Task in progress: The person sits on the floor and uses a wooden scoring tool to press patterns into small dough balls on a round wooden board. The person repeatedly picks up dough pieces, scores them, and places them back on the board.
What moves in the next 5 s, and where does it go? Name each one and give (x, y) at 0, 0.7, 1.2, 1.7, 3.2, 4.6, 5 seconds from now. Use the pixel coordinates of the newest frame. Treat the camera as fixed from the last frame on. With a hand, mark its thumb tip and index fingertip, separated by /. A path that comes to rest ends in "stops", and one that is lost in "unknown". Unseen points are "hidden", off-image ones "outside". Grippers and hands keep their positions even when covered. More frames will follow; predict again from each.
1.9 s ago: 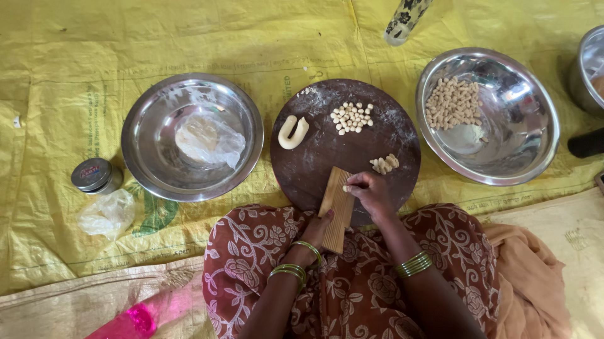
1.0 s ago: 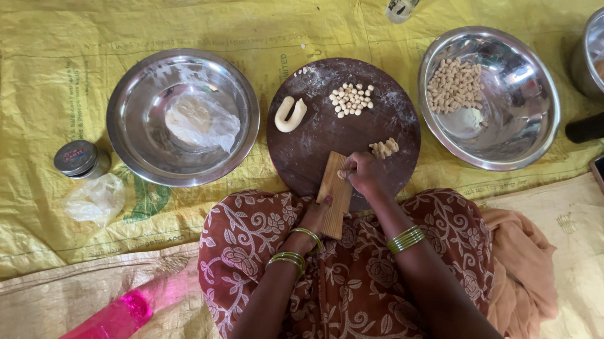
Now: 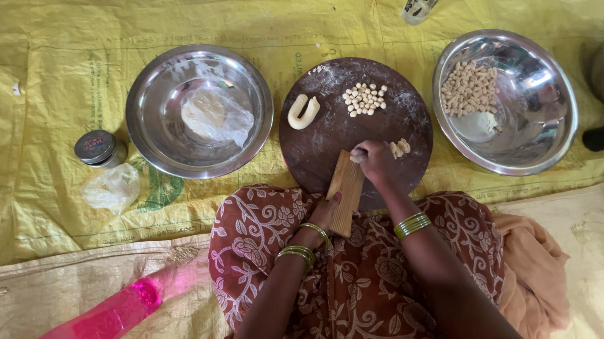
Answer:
small dough piece: (356, 157) (398, 149) hidden hidden hidden hidden hidden
small dough piece: hidden hidden hidden (367, 126) (354, 166) (414, 137) (416, 142)
right hand: (356, 154)/(357, 155) (399, 146)/(401, 142) (378, 120)/(383, 112) (365, 125)/(368, 120) (356, 164)/(362, 157) (413, 135)/(415, 130) (416, 142)/(418, 133)

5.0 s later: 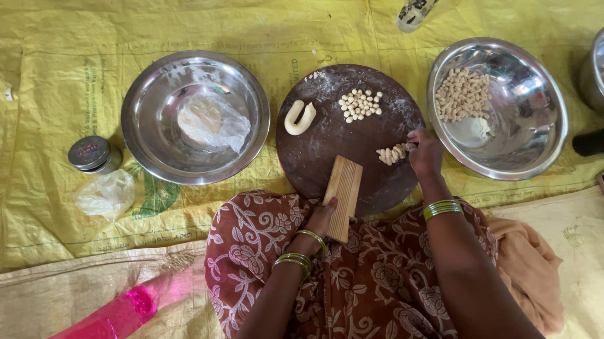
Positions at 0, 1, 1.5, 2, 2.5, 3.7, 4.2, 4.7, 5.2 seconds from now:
small dough piece: hidden (379, 112) (351, 169) (348, 178) (349, 171) (350, 161) (408, 146) hidden hidden
right hand: (409, 146)/(410, 137) (378, 110)/(383, 107) (351, 170)/(353, 166) (347, 180)/(351, 177) (347, 170)/(355, 163) (357, 161)/(350, 155) (408, 144)/(411, 141) (395, 121)/(389, 114) (374, 126)/(374, 124)

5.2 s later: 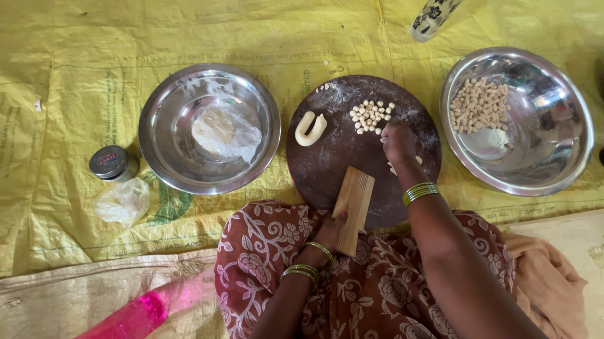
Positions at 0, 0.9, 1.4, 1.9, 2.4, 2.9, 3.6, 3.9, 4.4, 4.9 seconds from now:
small dough piece: (383, 138) (358, 190) (356, 187) (358, 181) (360, 176) (373, 165) hidden hidden hidden hidden
small dough piece: hidden hidden hidden hidden hidden hidden hidden (375, 131) (378, 147) (358, 190)
left hand: (346, 210)/(340, 223) (342, 206)/(344, 217) (341, 205)/(345, 218) (342, 206)/(352, 220) (340, 209)/(347, 219) (339, 209)/(346, 218) (340, 207)/(345, 219) (342, 208)/(345, 222) (342, 206)/(345, 219) (340, 204)/(351, 216)
right hand: (384, 137)/(384, 135) (358, 191)/(357, 187) (355, 188)/(359, 183) (363, 177)/(364, 174) (361, 167)/(363, 166) (372, 165)/(373, 161) (414, 152)/(408, 147) (374, 135)/(375, 128) (379, 146)/(377, 144) (356, 190)/(356, 186)

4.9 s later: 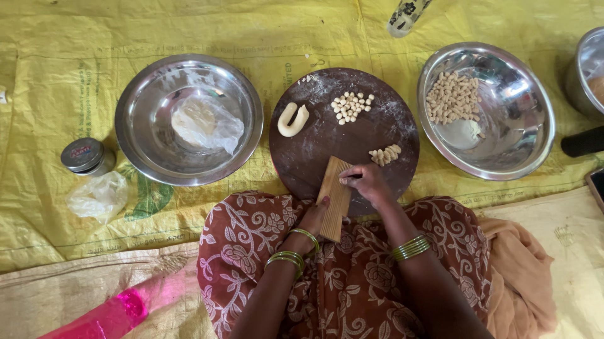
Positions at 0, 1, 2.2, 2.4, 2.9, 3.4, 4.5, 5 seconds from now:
small dough piece: (343, 181) (343, 178) (341, 172) (346, 164) (364, 149) (395, 151) hidden hidden
small dough piece: hidden hidden hidden hidden hidden hidden (343, 123) (354, 166)
left hand: (325, 196)/(336, 208) (327, 196)/(330, 208) (325, 198)/(333, 211) (325, 198)/(330, 210) (326, 198)/(331, 210) (327, 197)/(332, 212) (330, 196)/(325, 208) (329, 196)/(323, 206)
right hand: (341, 181)/(341, 178) (342, 178)/(349, 174) (340, 174)/(343, 166) (346, 162)/(345, 159) (366, 151)/(366, 145) (393, 149)/(401, 147) (349, 134)/(344, 131) (353, 166)/(355, 164)

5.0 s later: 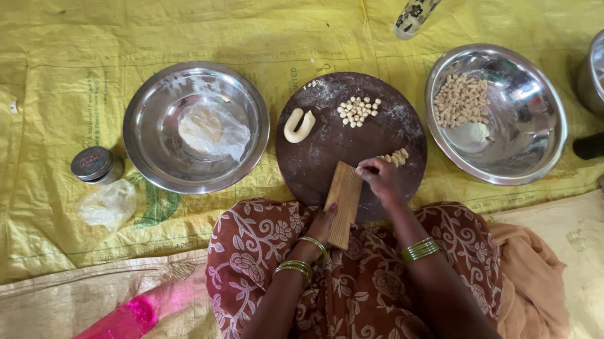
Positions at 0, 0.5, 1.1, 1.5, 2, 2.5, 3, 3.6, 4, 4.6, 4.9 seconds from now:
small dough piece: (360, 171) (350, 188) (348, 187) (348, 182) (348, 175) (349, 172) (397, 155) hidden hidden hidden hidden
small dough piece: hidden hidden hidden hidden hidden hidden hidden (354, 128) (360, 151) (348, 187) (347, 189)
left hand: (335, 202)/(329, 211) (331, 203)/(342, 214) (333, 202)/(343, 216) (334, 203)/(339, 218) (332, 204)/(337, 217) (331, 204)/(338, 215) (334, 203)/(338, 216) (333, 206)/(335, 218) (335, 203)/(338, 217) (332, 202)/(345, 215) (332, 203)/(343, 214)
right hand: (358, 171)/(360, 169) (350, 189)/(350, 186) (347, 190)/(354, 184) (350, 182)/(357, 175) (352, 172)/(355, 169) (350, 174)/(348, 169) (399, 151)/(401, 150) (358, 129)/(356, 124) (358, 149)/(359, 144) (348, 187)/(348, 183) (345, 190)/(347, 187)

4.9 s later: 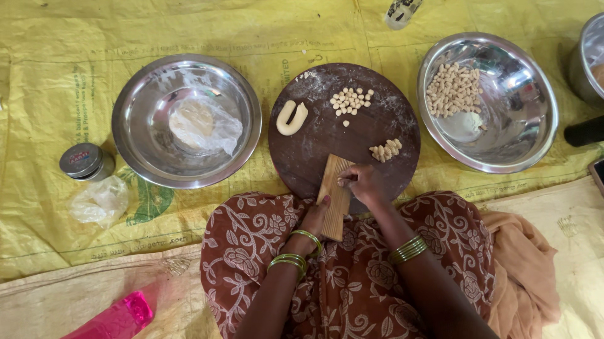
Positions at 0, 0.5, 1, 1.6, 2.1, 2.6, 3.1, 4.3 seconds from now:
small dough piece: (341, 182) (341, 173) (343, 165) (371, 144) (399, 141) hidden hidden hidden
small dough piece: (345, 123) (345, 123) (345, 123) (345, 123) (345, 123) (346, 149) (346, 177) (342, 174)
right hand: (338, 182)/(341, 179) (343, 172)/(349, 165) (345, 159)/(348, 157) (370, 149)/(375, 147) (397, 140)/(406, 153) (344, 143)/(337, 134) (346, 176)/(346, 174) (345, 172)/(351, 162)

